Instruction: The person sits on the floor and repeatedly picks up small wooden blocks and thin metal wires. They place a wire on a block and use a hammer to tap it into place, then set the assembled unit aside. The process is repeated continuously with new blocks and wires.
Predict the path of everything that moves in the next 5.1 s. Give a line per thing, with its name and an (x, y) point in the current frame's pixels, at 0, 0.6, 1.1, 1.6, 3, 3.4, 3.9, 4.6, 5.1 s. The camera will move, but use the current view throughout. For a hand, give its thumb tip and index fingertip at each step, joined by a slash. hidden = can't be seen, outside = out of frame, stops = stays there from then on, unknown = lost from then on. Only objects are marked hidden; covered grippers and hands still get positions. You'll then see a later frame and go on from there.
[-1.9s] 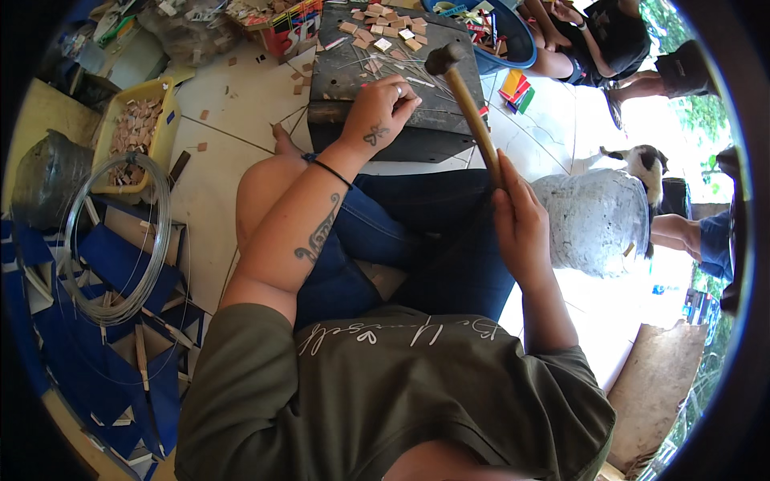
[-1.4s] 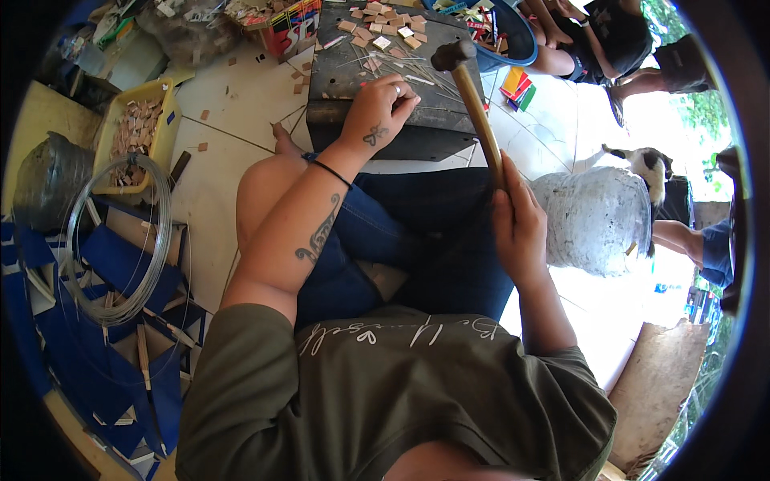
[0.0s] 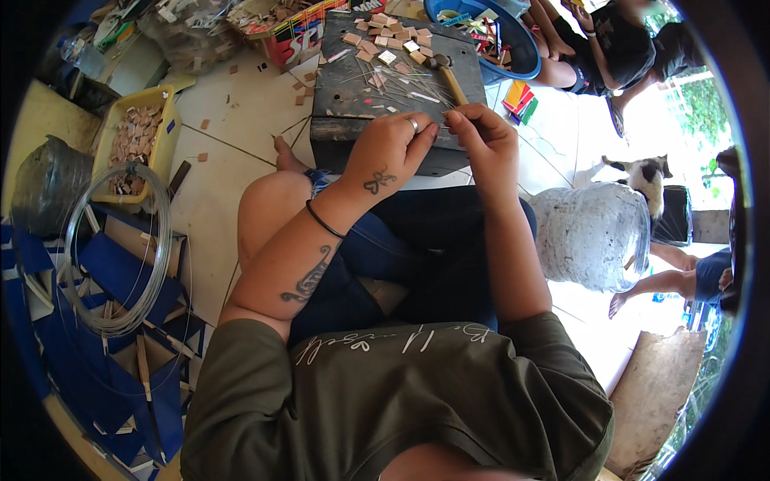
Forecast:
wooden-handled hammer: (457, 91) (457, 91) (457, 91) (457, 91) (478, 131) (464, 143) (463, 138) (472, 91) (463, 75)
small wooden block: (434, 125) (440, 129) (423, 120) (415, 121) hidden hidden hidden (404, 120) hidden
left hand: (437, 130)/(427, 132) (439, 136)/(429, 144) (430, 129)/(427, 121) (417, 129)/(415, 123) (414, 114)/(410, 115) (414, 114)/(410, 113) (414, 115)/(408, 115) (404, 122)/(402, 117) (137, 143)/(135, 141)
right hand: (447, 118)/(447, 116) (454, 116)/(442, 125) (455, 103)/(458, 104) (427, 112)/(430, 111) (511, 219)/(510, 178) (506, 219)/(504, 180) (506, 210)/(503, 172) (484, 137)/(494, 117) (430, 97)/(438, 90)

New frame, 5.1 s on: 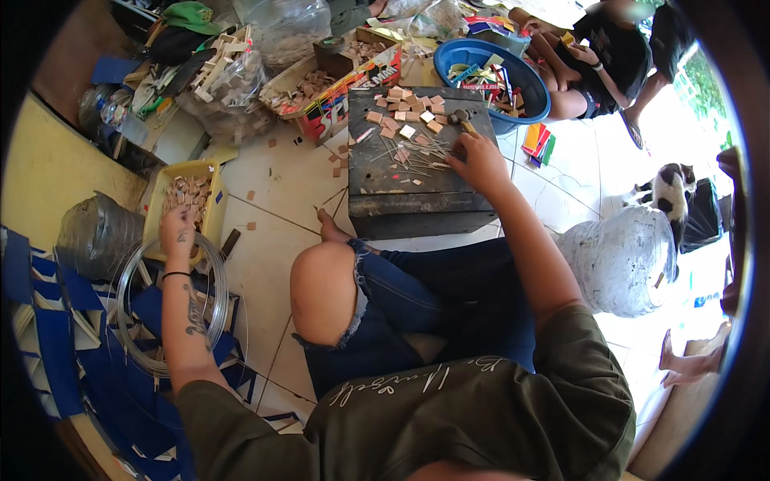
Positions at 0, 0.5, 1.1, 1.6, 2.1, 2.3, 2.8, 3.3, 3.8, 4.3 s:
wooden-handled hammer: (469, 129) (469, 129) (469, 129) (469, 129) (469, 129) (469, 129) (469, 129) (477, 145) (496, 160) (496, 206)
small wooden block: hidden hidden (407, 101) (443, 194) (445, 192) (445, 190) (445, 192) hidden hidden hidden
left hand: (189, 210)/(186, 209) (303, 127)/(294, 105) (412, 109)/(407, 101) (444, 196)/(441, 193) (446, 197)/(443, 192) (447, 196)/(442, 191) (446, 196)/(442, 189) (452, 188)/(447, 187) stops
right hand: (451, 160)/(457, 152) (455, 152)/(461, 151) (468, 155)/(466, 149) (458, 172)/(457, 170) (457, 178)/(460, 174) (454, 182)/(459, 179) (453, 186)/(456, 182) (475, 182)/(485, 166) (524, 214)/(517, 189) (540, 268)/(534, 233)

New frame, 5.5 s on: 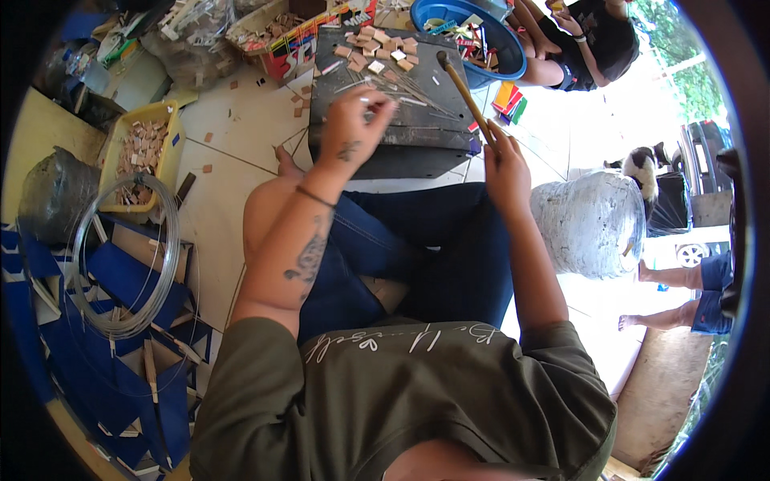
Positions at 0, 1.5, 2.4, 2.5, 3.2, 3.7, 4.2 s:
wooden-handled hammer: (468, 97) (448, 81) stops
small wooden block: hidden hidden (366, 52) (368, 52) (404, 124) stops
left hand: (388, 103)/(384, 103) (360, 58)/(357, 46) (367, 56)/(367, 48) (369, 59)/(369, 51) (401, 130)/(398, 122) stops
right hand: (488, 148)/(490, 122) (426, 109)/(426, 99) (432, 103)/(434, 97) (432, 102)/(435, 96) (418, 113)/(422, 108) (414, 116)/(417, 111) unknown

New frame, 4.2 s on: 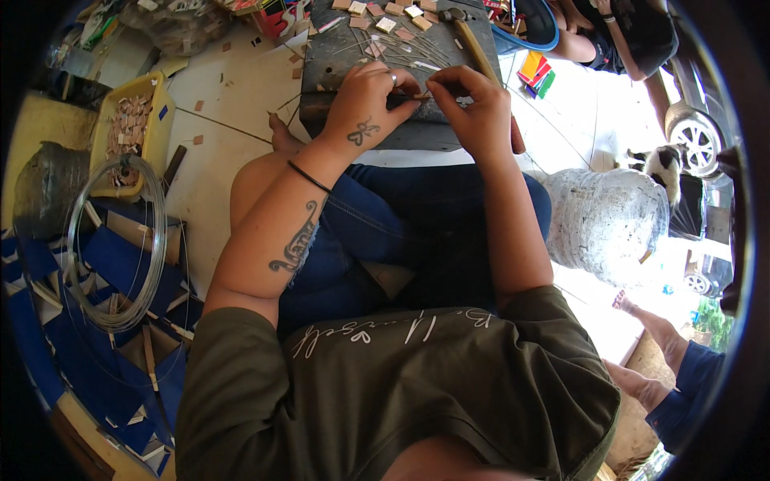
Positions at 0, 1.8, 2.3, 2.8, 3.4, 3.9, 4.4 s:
wooden-handled hammer: (475, 51) (475, 51) (475, 51) (482, 61) (501, 110) (495, 120) (501, 117)
left hand: (416, 102)/(415, 91) (417, 103)/(415, 93) (428, 98)/(421, 86) stops

